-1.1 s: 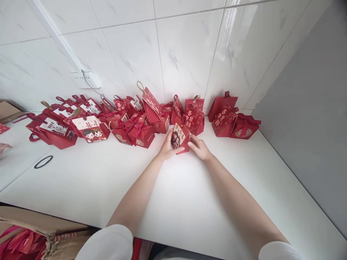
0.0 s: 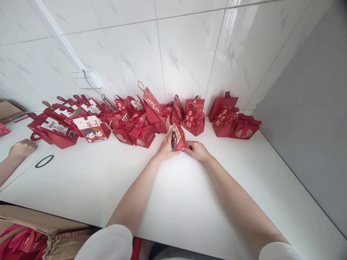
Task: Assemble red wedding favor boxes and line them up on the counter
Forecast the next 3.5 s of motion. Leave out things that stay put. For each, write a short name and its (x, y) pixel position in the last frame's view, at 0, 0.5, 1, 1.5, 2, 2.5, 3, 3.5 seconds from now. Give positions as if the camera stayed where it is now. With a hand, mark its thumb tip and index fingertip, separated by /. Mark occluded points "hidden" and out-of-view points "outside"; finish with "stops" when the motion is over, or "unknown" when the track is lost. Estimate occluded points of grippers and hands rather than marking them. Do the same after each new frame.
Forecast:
red favor box with cartoon couple on white panel: (178, 138) (177, 138) (176, 138) (177, 137) (181, 140) (182, 136) (181, 135) (186, 142)
left hand: (182, 152)/(172, 129) (181, 152)/(170, 129) (181, 152)/(171, 129) (181, 150)/(173, 129) (172, 142)/(175, 137) (175, 139)/(170, 133) (172, 136)/(172, 132) (176, 145)/(176, 141)
right hand: (183, 148)/(190, 151) (183, 144)/(186, 149) (183, 146)/(185, 149) (184, 144)/(186, 147) (184, 143)/(185, 146) (192, 134)/(190, 130) (191, 136)/(189, 133) (198, 143)/(194, 140)

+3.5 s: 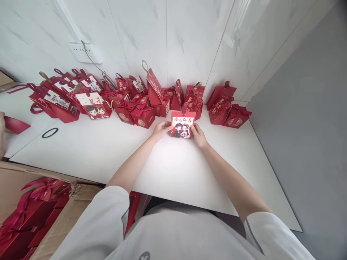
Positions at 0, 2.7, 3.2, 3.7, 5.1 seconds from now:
red favor box with cartoon couple on white panel: (182, 125) outside hidden hidden hidden
red floral favor box with gold characters: (194, 106) (194, 106) (194, 106) (194, 106) (177, 138)
left hand: (173, 126)/(173, 123) outside unknown
right hand: (192, 126)/(189, 124) (198, 155)/(199, 154) (198, 155)/(199, 154) (195, 155)/(195, 154) (188, 125)/(186, 126)

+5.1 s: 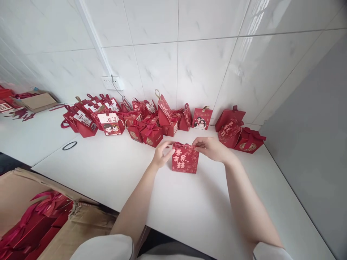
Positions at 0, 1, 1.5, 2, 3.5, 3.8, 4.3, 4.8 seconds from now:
red floral favor box with gold characters: (185, 159) (186, 162) (187, 163) (188, 154) (191, 155) stops
left hand: (174, 150)/(175, 144) (184, 154)/(185, 148) (185, 155)/(185, 153) (188, 144)/(188, 142) (195, 141)/(191, 147) (194, 139)/(184, 148) (194, 141)/(192, 143) (195, 142)/(194, 144)
right hand: (196, 148)/(194, 149) (189, 144)/(189, 138) (194, 150)/(192, 153) (198, 143)/(194, 145) (196, 144)/(197, 145) (196, 142)/(199, 145) (195, 148)/(195, 144) (194, 139)/(196, 140)

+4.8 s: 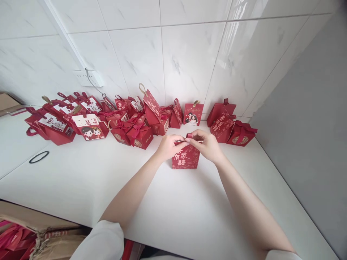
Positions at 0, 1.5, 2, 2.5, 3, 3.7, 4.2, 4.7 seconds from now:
red floral favor box with gold characters: (186, 155) (184, 160) (186, 158) (182, 155) (183, 146) (183, 138) (184, 143) (184, 144)
left hand: (188, 143)/(188, 144) (190, 144)/(188, 147) (191, 145)/(190, 147) (177, 143)/(177, 142) (179, 138)/(179, 130) (175, 141)/(178, 141) (173, 151)/(172, 151) (172, 151)/(170, 152)
right hand: (187, 139)/(189, 140) (186, 142)/(186, 141) (188, 140)/(191, 144) (191, 141)/(190, 142) (190, 139)/(187, 138) (192, 141)/(188, 142) (193, 148)/(194, 152) (192, 150)/(192, 155)

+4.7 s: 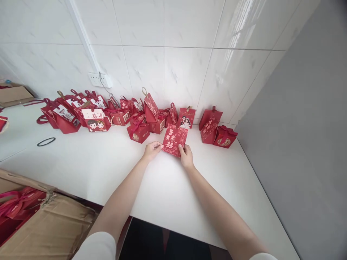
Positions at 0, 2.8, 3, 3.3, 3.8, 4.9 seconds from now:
red floral favor box with gold characters: (175, 140) (171, 143) (171, 141) (171, 144) (173, 144) (174, 148)
left hand: (164, 145)/(162, 146) (168, 150)/(166, 140) (168, 150)/(166, 139) (169, 152)/(166, 140) (172, 158)/(168, 141) (164, 145)/(170, 146)

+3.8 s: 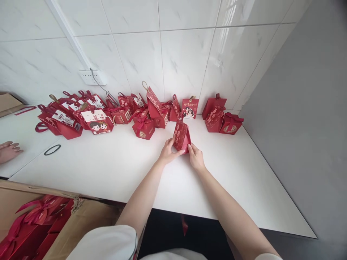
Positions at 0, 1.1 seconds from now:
left hand: (183, 150)/(176, 135) (173, 139)/(178, 139)

